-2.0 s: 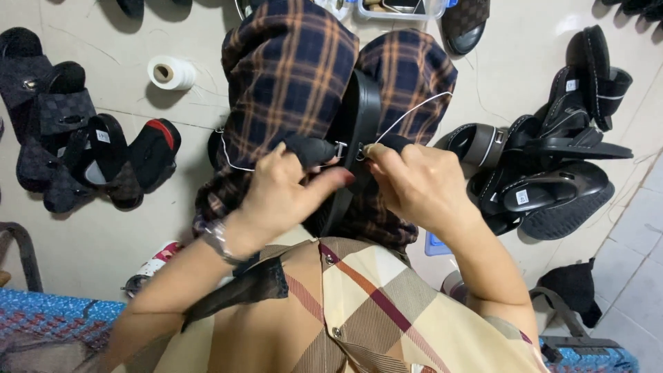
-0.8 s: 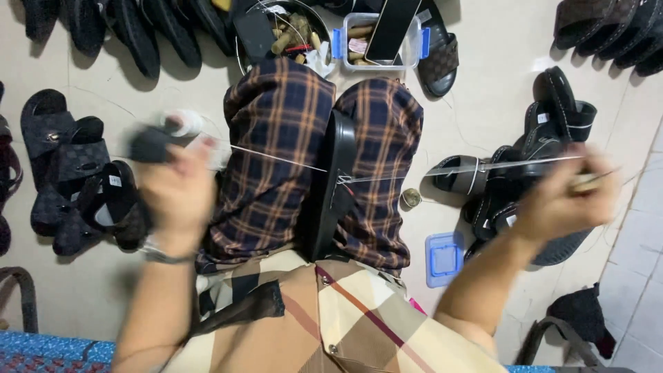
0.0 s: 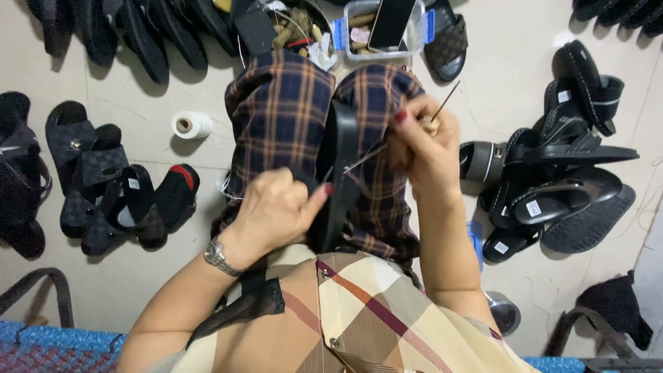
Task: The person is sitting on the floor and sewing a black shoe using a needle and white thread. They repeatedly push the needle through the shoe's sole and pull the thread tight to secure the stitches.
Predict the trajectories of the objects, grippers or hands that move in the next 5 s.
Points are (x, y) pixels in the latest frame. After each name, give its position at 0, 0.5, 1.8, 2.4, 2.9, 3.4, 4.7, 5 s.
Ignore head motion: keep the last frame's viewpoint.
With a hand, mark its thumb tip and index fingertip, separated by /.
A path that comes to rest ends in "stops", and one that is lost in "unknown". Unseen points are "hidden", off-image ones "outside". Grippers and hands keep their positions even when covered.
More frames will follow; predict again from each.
wooden-handled sewing awl: (433, 122) (387, 156) (355, 158) (398, 174) (408, 163) (641, 157) (346, 137) (349, 140)
length of white thread: (350, 167) (345, 177) (362, 151) (355, 164) (355, 159) (344, 165) (250, 215) (250, 215)
left hand: (327, 199)/(290, 209) (226, 147)/(195, 145) (328, 182)/(320, 172) (330, 192)/(293, 180) (303, 169)/(291, 140) (165, 137)/(137, 162) (340, 228)/(311, 206) (333, 213)/(313, 207)
right hand: (399, 117)/(397, 121) (411, 173)/(387, 148) (361, 170)/(355, 158) (377, 169)/(385, 155) (397, 166)/(382, 154) (606, 128)/(604, 160) (326, 133)/(340, 88) (329, 123)/(341, 81)

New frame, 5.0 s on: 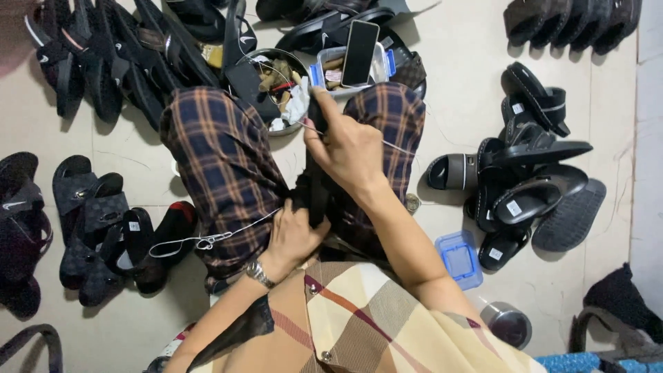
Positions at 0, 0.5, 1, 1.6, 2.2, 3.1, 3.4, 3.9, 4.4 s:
black sandal with partly stitched sole: (316, 171) (303, 176) (316, 164) (319, 158) stops
wooden-handled sewing awl: (325, 136) (327, 167) (356, 160) (344, 158) (336, 153) (393, 170) (360, 166) (356, 157) (475, 160)
length of white thread: (243, 228) (260, 222) (279, 198) (307, 163) (298, 157) (321, 153) (320, 158) (322, 154) (324, 162)
left hand: (325, 218)/(305, 216) (307, 239)/(289, 236) unknown
right hand: (307, 124)/(312, 88) (308, 166)/(317, 129) (373, 175)/(352, 155) (367, 167)/(330, 153) (336, 162)/(339, 155) (365, 193)/(379, 160) (348, 168)/(353, 151) (353, 155)/(346, 144) (454, 135)/(466, 132)

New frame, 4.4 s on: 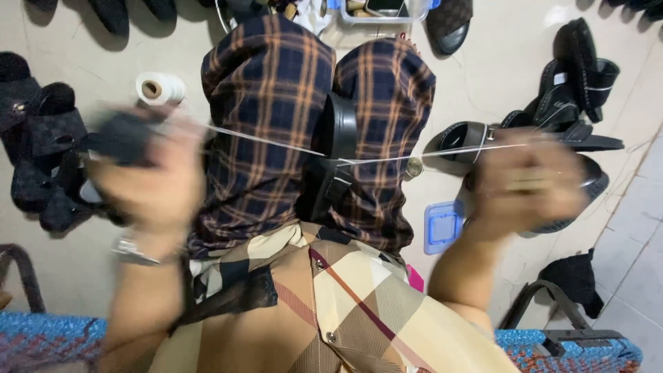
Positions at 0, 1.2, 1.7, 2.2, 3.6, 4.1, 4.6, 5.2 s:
black sandal with partly stitched sole: (334, 157) (334, 157) (334, 157) (346, 138) (348, 153) stops
wooden-handled sewing awl: (528, 184) (474, 116) (384, 152) (370, 145) (436, 178) (406, 169) (641, 142) (435, 125)
length of white thread: (346, 162) (315, 156) (326, 154) (335, 153) (361, 155) (365, 156) (356, 155) (353, 154)
left hand: (163, 124)/(168, 131) (158, 182)/(139, 190) unknown
right hand: (513, 145)/(530, 145) (463, 140)/(449, 113) (403, 159)/(370, 148) (384, 162)/(356, 144) (396, 181)/(432, 148) (397, 168)/(391, 150) (623, 126)/outside (422, 147)/(414, 144)

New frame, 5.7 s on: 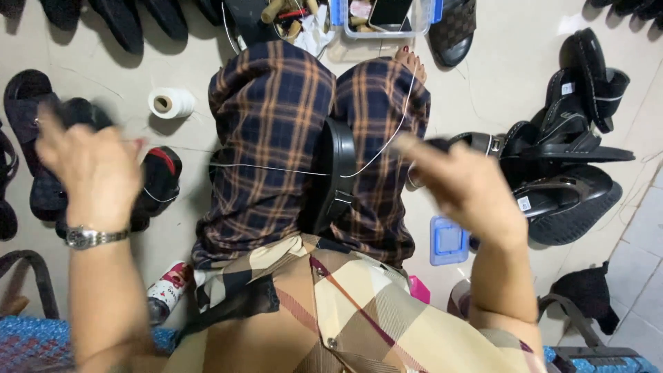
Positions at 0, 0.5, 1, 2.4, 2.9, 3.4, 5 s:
wooden-handled sewing awl: (412, 153) (379, 168) (368, 166) (569, 143) (398, 170) (395, 170) (640, 166)
length of white thread: (340, 175) (334, 175) (328, 180) (348, 164) (352, 163) (353, 165) (350, 171)
left hand: (171, 139)/(130, 130) (338, 202)/(304, 159) (292, 211)/(306, 199) (170, 125)/(151, 128) (324, 194)/(295, 143) (341, 191)/(317, 138) (157, 140)/(142, 125)
right hand: (426, 170)/(404, 141) (395, 178)/(357, 157) (372, 178)/(370, 163) (545, 116)/(541, 115) (393, 171)/(388, 160) (392, 167)/(382, 162) (615, 130)/(647, 121)

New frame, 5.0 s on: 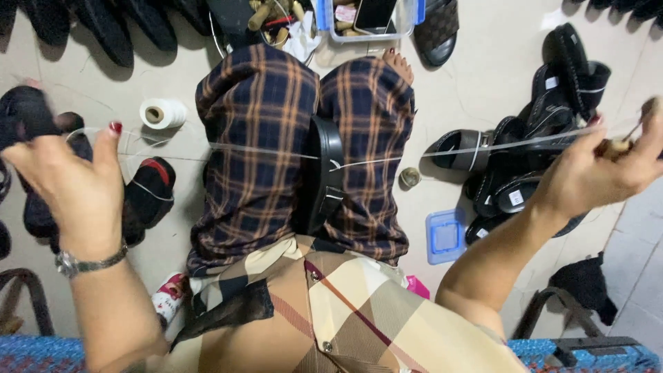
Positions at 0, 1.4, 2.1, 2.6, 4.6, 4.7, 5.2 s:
black sandal with partly stitched sole: (323, 174) (301, 151) (320, 159) (322, 157) (318, 164) stops
wooden-handled sewing awl: (620, 146) (314, 171) (355, 172) (336, 170) (539, 162) (542, 178) (410, 174)
length of white thread: (336, 165) (234, 213) (313, 176) (308, 174) (323, 187) (324, 185) (324, 191)
left hand: (144, 144)/(127, 129) (296, 191)/(281, 195) (320, 197)/(310, 119) (321, 189)/(303, 148) (108, 144)/(104, 148) (108, 149)/(64, 152) (305, 211)/(289, 214)
right hand: (593, 112)/(623, 101) (300, 152)/(328, 154) (373, 175)/(337, 167) (351, 181)/(323, 162) (528, 149)/(531, 139) (524, 174)/(539, 140) (391, 188)/(384, 191)

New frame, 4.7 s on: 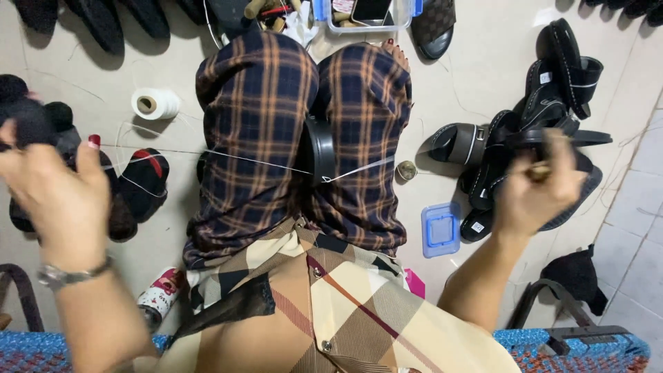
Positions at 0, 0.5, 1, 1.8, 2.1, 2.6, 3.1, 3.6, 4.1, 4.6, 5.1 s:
black sandal with partly stitched sole: (319, 153) (319, 153) (319, 153) (319, 159) (320, 160) (320, 160) (318, 159) (316, 168) (324, 170) (316, 165) (316, 165)
wooden-handled sewing awl: (540, 170) (411, 165) (425, 138) (343, 178) (373, 178) (349, 182) (379, 206) (419, 203) (402, 214) (542, 197) (390, 202)
length of white thread: (325, 178) (326, 183) (327, 183) (324, 183) (329, 180) (351, 168) (332, 187) (325, 195) (332, 203) (318, 196) (323, 197)
left hand: (106, 143)/(61, 145) (307, 204)/(291, 207) (149, 169)/(131, 182) (322, 198)/(294, 162) (276, 198)/(262, 175) (321, 196)/(290, 181) (315, 190)/(304, 179) (254, 195)/(232, 177) (337, 198)/(312, 169) (143, 168)/(133, 169) (302, 254)/(298, 254)
right hand: (522, 167)/(537, 132) (393, 179)/(385, 183) (406, 148)/(407, 121) (359, 191)/(328, 169) (452, 114)/(457, 109) (365, 196)/(343, 179) (343, 227)/(347, 220) (378, 207)/(391, 179) (374, 226)/(369, 217) (529, 167)/(547, 169) (359, 213)/(357, 212)

